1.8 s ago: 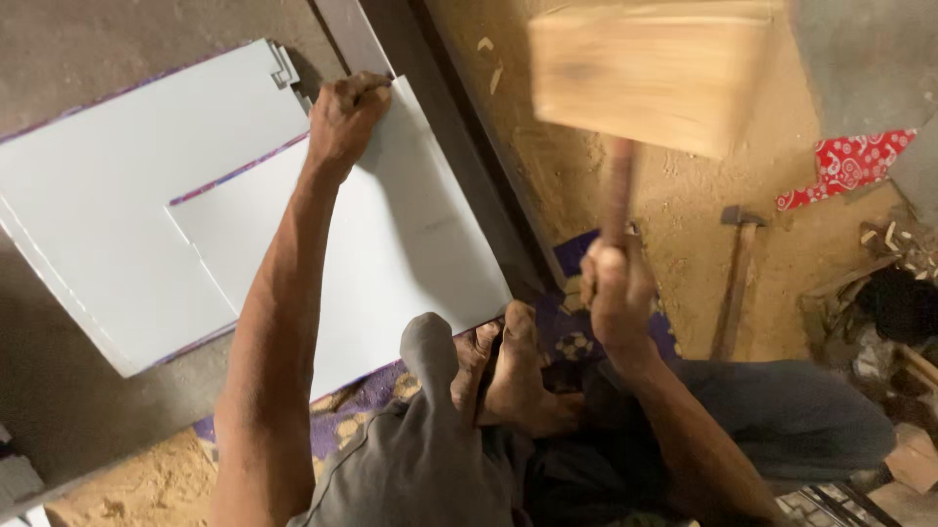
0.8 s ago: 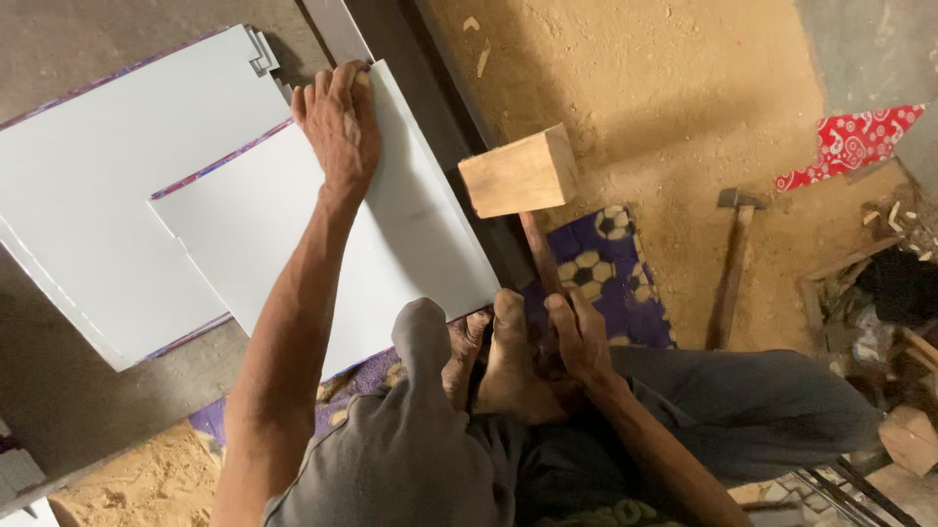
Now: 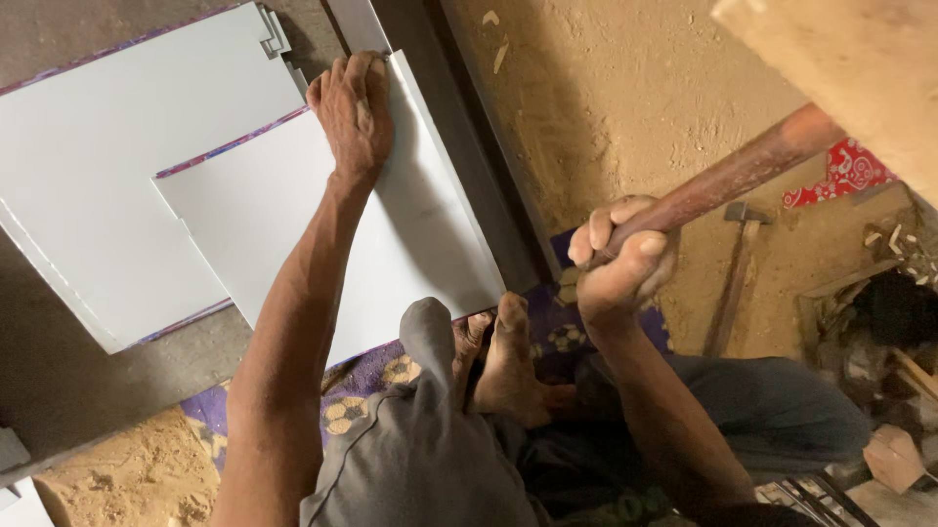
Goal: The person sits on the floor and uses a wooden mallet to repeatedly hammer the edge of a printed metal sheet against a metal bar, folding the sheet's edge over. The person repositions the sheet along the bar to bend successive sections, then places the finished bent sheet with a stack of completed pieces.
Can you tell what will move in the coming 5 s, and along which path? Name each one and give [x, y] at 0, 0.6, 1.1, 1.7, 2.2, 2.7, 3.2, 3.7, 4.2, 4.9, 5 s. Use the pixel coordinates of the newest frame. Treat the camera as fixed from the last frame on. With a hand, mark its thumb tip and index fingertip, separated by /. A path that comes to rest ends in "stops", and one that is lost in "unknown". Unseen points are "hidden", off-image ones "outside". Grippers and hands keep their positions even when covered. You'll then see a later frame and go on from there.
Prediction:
wooden mallet: [853, 76] [524, 88] [905, 98] [504, 18] [577, 157] [751, 152] [783, 192] [516, 228] [764, 201] [535, 221] [670, 202]
floral printed metal sheet with white back: [322, 209] [324, 209] [322, 207] [324, 206] [332, 205] [323, 182] [318, 193] [324, 185] [317, 188] stops
left hand: [377, 63]/[383, 62] [373, 64]/[377, 67] [373, 62]/[377, 67] [375, 58]/[378, 63] [471, 263]/[434, 193] [463, 276]/[427, 178] stops
right hand: [656, 234]/[618, 224] [560, 233]/[551, 242] [720, 261]/[660, 245] [533, 158]/[526, 189] [532, 256]/[535, 251] [665, 286]/[637, 272] [643, 306]/[616, 292] [588, 333]/[584, 323] [679, 327]/[655, 323] [601, 325]/[582, 335] [620, 326]/[595, 335]

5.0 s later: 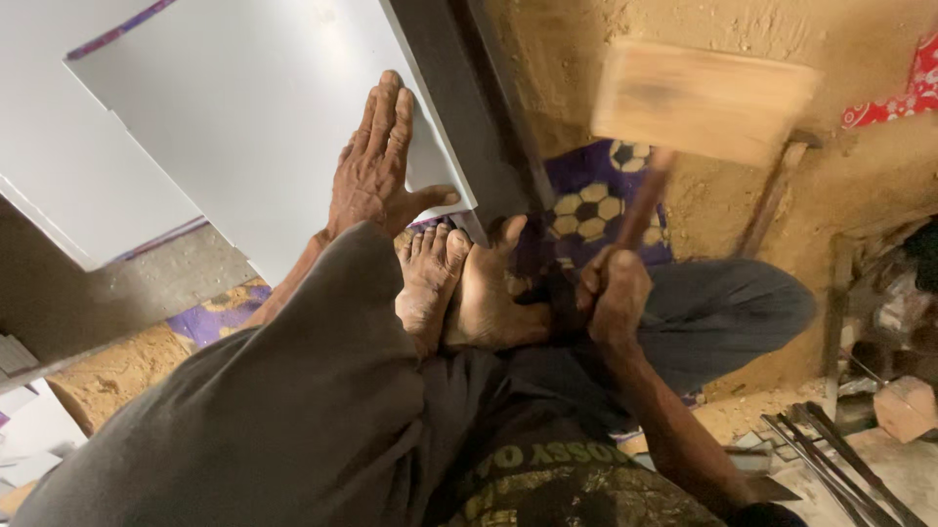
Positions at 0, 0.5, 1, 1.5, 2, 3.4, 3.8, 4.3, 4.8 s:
wooden mallet: [695, 117] [822, 127] [810, 92] [539, 61] outside outside [602, 47] [597, 40] [597, 40]
floral printed metal sheet with white back: [273, 100] [274, 90] [269, 88] [266, 91] [264, 97] [272, 113] [290, 109] [55, 135] [200, 207]
left hand: [455, 201]/[404, 88] [403, 43]/[376, 23] outside outside outside outside [412, 217]/[379, 163] outside outside
right hand: [620, 260]/[594, 269] [700, 273]/[651, 271] [648, 245]/[611, 252] [582, 193]/[560, 220] [612, 141]/[574, 165] [536, 67]/[527, 83] [603, 172]/[620, 161] [389, 130]/[426, 60] [404, 168]/[425, 121]

